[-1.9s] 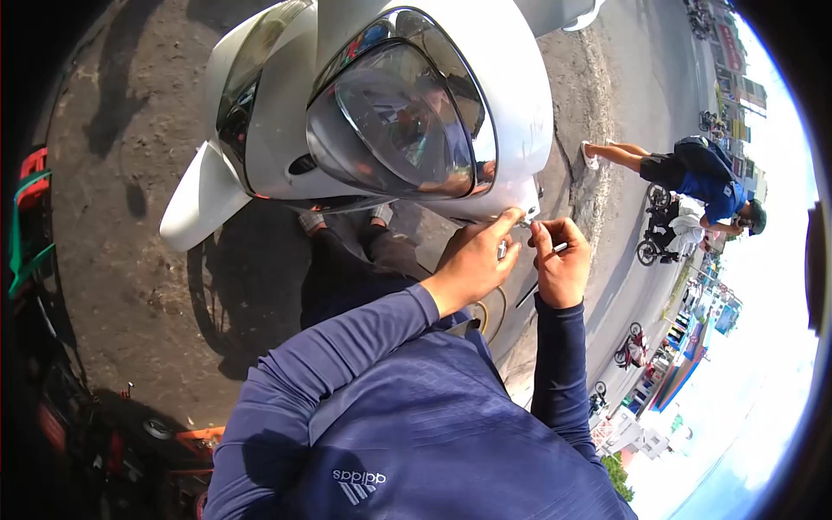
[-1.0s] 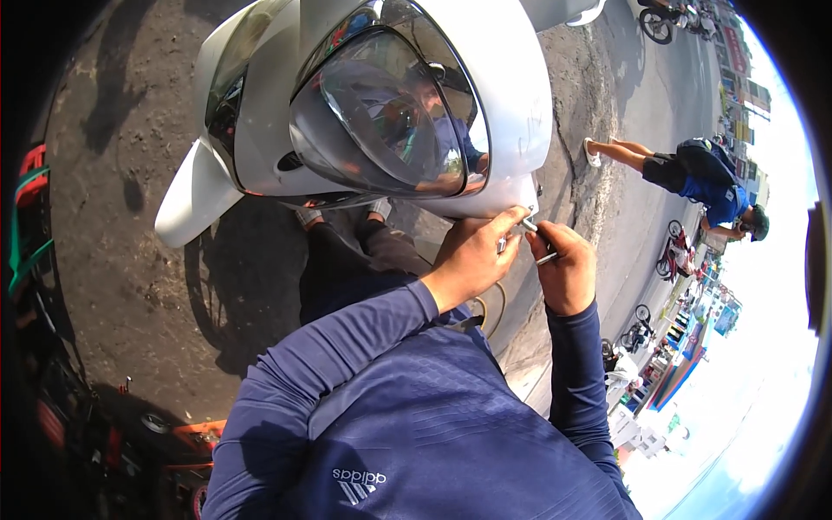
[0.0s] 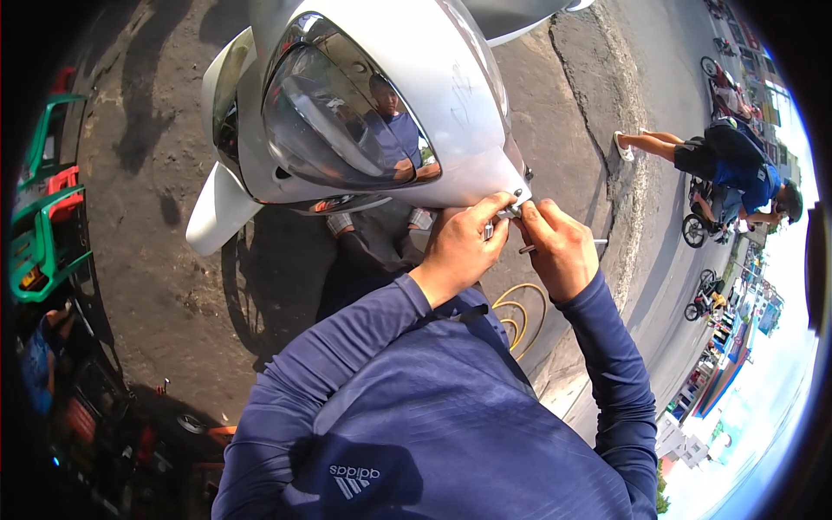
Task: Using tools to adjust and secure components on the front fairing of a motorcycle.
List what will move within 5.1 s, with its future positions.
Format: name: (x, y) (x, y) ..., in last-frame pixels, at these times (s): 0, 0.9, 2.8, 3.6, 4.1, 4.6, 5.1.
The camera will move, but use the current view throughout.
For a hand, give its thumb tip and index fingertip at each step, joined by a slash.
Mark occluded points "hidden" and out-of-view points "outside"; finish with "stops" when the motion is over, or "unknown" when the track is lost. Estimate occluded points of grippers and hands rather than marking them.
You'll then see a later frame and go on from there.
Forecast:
L-shaped metal hex wrench: (562, 244) hidden hidden (605, 202) (600, 211) (595, 222) (589, 233)
silver scooter side mirror: (487, 231) (457, 233) (429, 232) stops
small silver bolt: (511, 212) (486, 205) (507, 211) stops
left hand: (505, 222)/(511, 199) (475, 206)/(470, 187) (502, 215)/(501, 201) (502, 210)/(502, 192) (506, 214)/(503, 205) (511, 212)/(509, 195) (503, 209)/(501, 203)
right hand: (528, 230)/(528, 215) (512, 218)/(515, 210) (516, 222)/(532, 216) (562, 200)/(578, 196) (513, 223)/(522, 209) (519, 215)/(524, 207) (689, 237)/(647, 241)

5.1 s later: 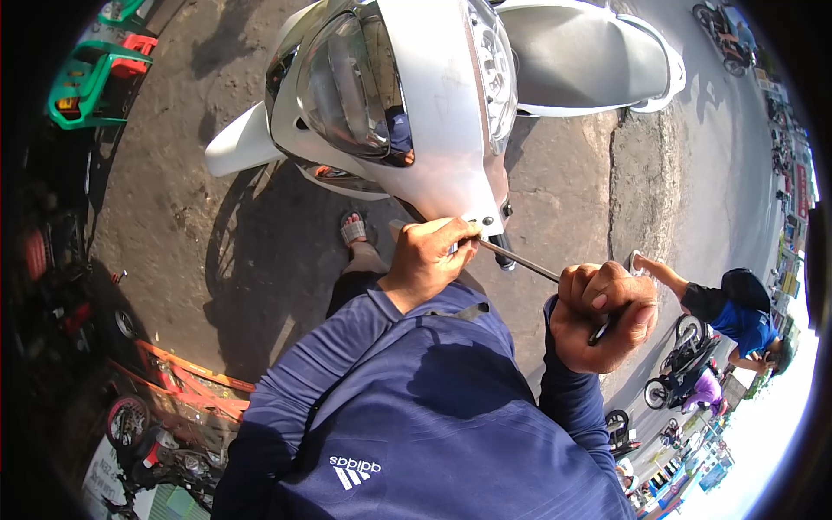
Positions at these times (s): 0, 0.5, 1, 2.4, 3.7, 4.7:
L-shaped metal hex wrench: (539, 270) (511, 269) (508, 277) (513, 271) stops
silver scooter side mirror: (399, 230) (443, 242) (443, 236) (439, 241) stops
small silver bolt: (482, 242) (473, 231) (469, 230) (469, 232) (458, 228) (462, 229)
left hand: (476, 240)/(476, 232) (468, 237)/(470, 224) (467, 236)/(466, 222) (463, 238)/(468, 224) (456, 233)/(459, 216) (460, 236)/(462, 216)
right hand: (654, 310)/(604, 304) (494, 347)/(511, 335) (514, 330)/(527, 288) (504, 361)/(514, 300) (558, 327)/(535, 327) (530, 361)/(530, 318)

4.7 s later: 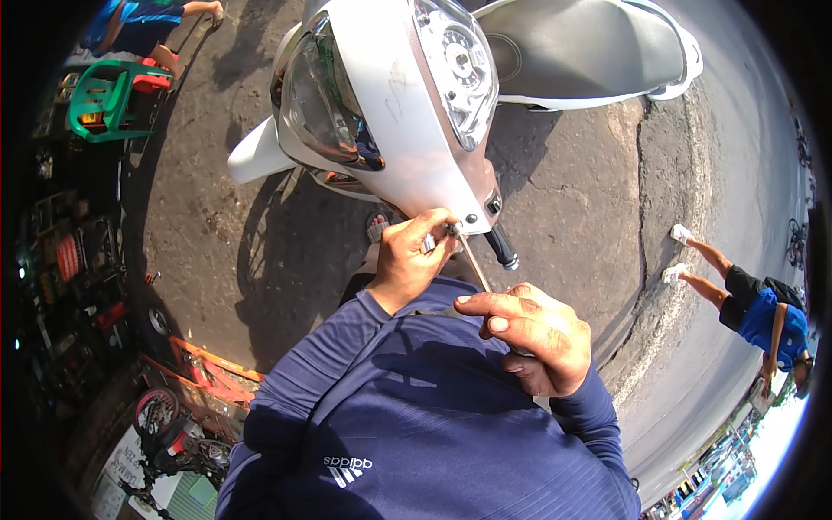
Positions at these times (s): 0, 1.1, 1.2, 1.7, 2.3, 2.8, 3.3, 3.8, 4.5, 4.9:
L-shaped metal hex wrench: (480, 274) (477, 269) (479, 269) (486, 267) (526, 315) (318, 346) (206, 388) hidden hidden hidden
silver scooter side mirror: (428, 242) (425, 242) (425, 242) (425, 244) (398, 232) (307, 389) (205, 411) (259, 406) (210, 383) (177, 329)
small silver bolt: (456, 229) (454, 228) (454, 228) (455, 228) (454, 272) (279, 363) (191, 408) (244, 396) (211, 382) (197, 359)
left hand: (455, 236)/(454, 216) (456, 233)/(454, 216) (455, 233)/(453, 216) (455, 233)/(453, 214) (449, 271)/(449, 259) (285, 368)/(288, 355) (189, 409)/(192, 401) (240, 394)/(246, 391) (207, 382)/(208, 378) (172, 330)/(174, 324)
right hand: (493, 367)/(489, 321) (484, 336)/(485, 302) (490, 339)/(486, 303) (498, 342)/(494, 319) (625, 369)/(578, 351) (355, 332)/(353, 317) (207, 366)/(219, 361) (200, 278)/(200, 271) (194, 368)/(192, 366) (227, 399)/(228, 402)

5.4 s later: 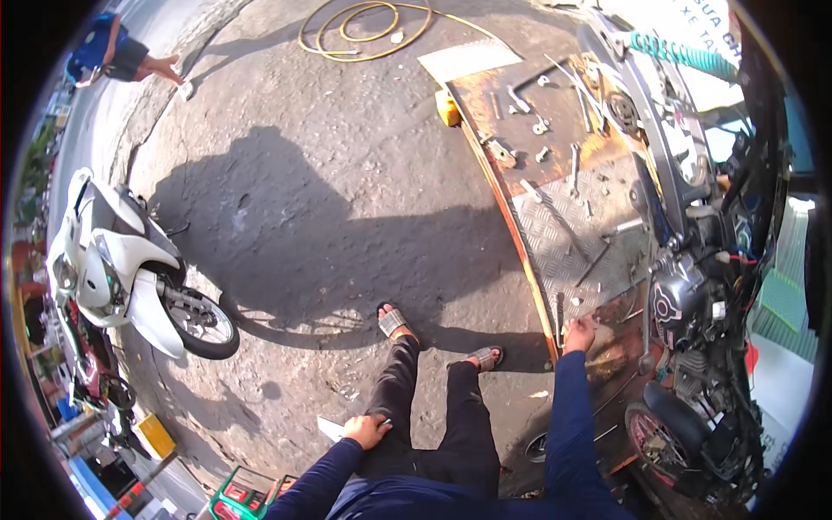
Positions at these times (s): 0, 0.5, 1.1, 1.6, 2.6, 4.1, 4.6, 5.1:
silver scooter side mirror: (331, 428) (259, 425) (195, 373) (157, 332) (168, 301) (300, 139) (312, 266) (320, 223)
small silver bolt: (386, 422) (270, 377) hidden hidden hidden (356, 165) (369, 277) (373, 230)
short dark metal tool bit: (473, 277) (310, 231) (73, 213) (69, 217) (82, 195) (527, 292) (551, 218) hidden
left hand: (392, 422)/(385, 420) (270, 377)/(274, 376) (218, 327)/(224, 325) (152, 287)/(159, 293) (168, 300)/(175, 303) (360, 169)/(348, 167) (376, 281)/(368, 283) (382, 235)/(370, 239)
right hand: (571, 318)/(575, 317) (304, 238)/(303, 230) (75, 207)/(71, 210) (70, 213)/(67, 218) (81, 197)/(83, 194) (532, 288)/(533, 291) (544, 214)/(549, 220) (469, 203)/(477, 202)

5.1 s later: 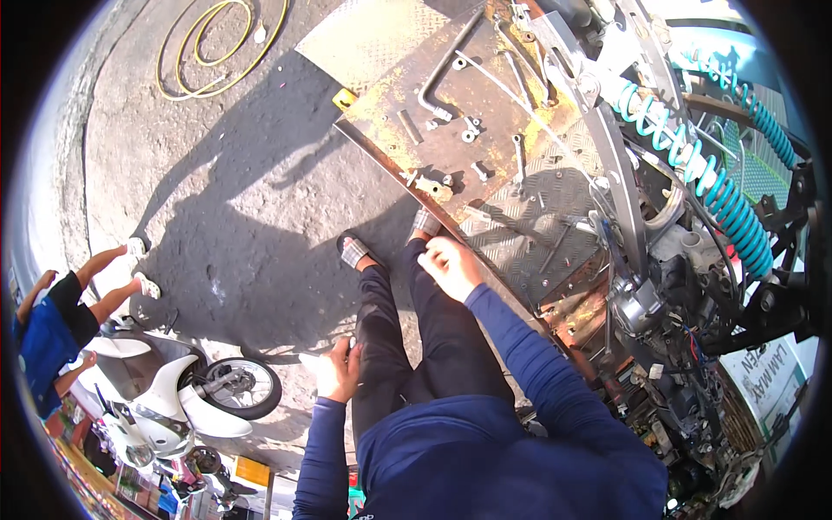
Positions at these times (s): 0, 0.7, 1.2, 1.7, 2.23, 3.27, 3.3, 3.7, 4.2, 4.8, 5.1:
L-shaped metal hex wrench: hidden (184, 449) (133, 440) hidden hidden (236, 381) (237, 378) (240, 380) (259, 374) (284, 365) (262, 365)
silver scooter side mirror: (312, 364) (185, 453) (141, 450) (154, 443) hidden (231, 387) (232, 385) (241, 374) (259, 371) (283, 367) (265, 376)
small silver bolt: (352, 342) (158, 445) (121, 426) (110, 416) hidden hidden hidden hidden hidden (217, 286) (183, 317)
left hand: (361, 345)/(354, 349) (158, 451)/(164, 436) (125, 434)/(125, 428) (135, 427)/(135, 423) (170, 431)/(173, 430) (226, 359)/(232, 363) (226, 357)/(232, 361) (240, 371)/(242, 373) (265, 361)/(269, 360) (254, 355)/(260, 351) (232, 357)/(238, 354)
right hand: (423, 263)/(430, 250) (211, 455)/(216, 446) (125, 425)/(131, 417) (109, 416)/(111, 415) (116, 372)/(118, 371) (183, 282)/(182, 276) (185, 278)/(184, 272) (211, 283)/(210, 282) (213, 334)/(215, 341) (222, 288)/(220, 284) (158, 374)/(158, 373)

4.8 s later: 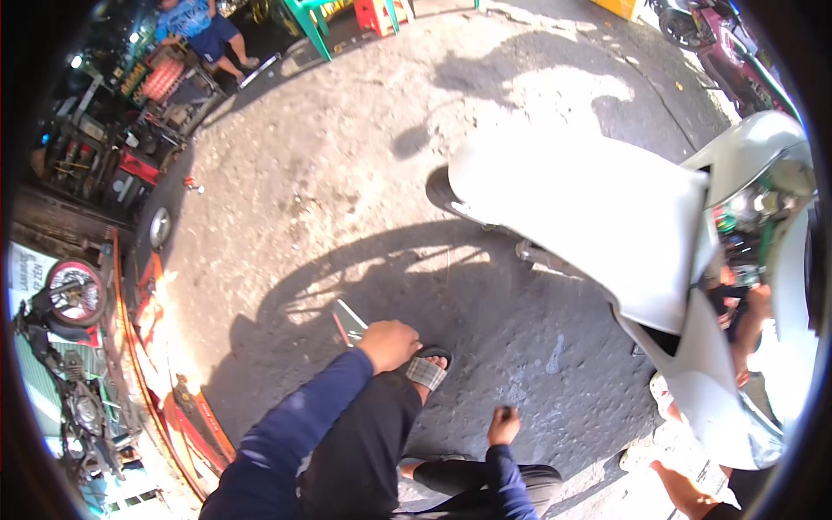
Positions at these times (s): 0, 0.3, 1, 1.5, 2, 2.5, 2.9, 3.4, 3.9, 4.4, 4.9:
L-shaped metal hex wrench: (342, 330) (346, 381) hidden hidden hidden hidden hidden hidden hidden hidden hidden
silver scooter side mirror: (354, 316) (365, 335) (251, 292) (309, 401) hidden hidden hidden hidden hidden hidden hidden
small silver bolt: (506, 413) (560, 444) hidden hidden hidden hidden hidden hidden hidden hidden hidden
left hand: (421, 344)/(410, 345) (429, 404)/(415, 398) (399, 356)/(371, 354) (455, 433)/(431, 419) (467, 436)/(434, 446) (424, 433)/(405, 439) unknown
right hand: (499, 407)/(501, 411) outside unknown

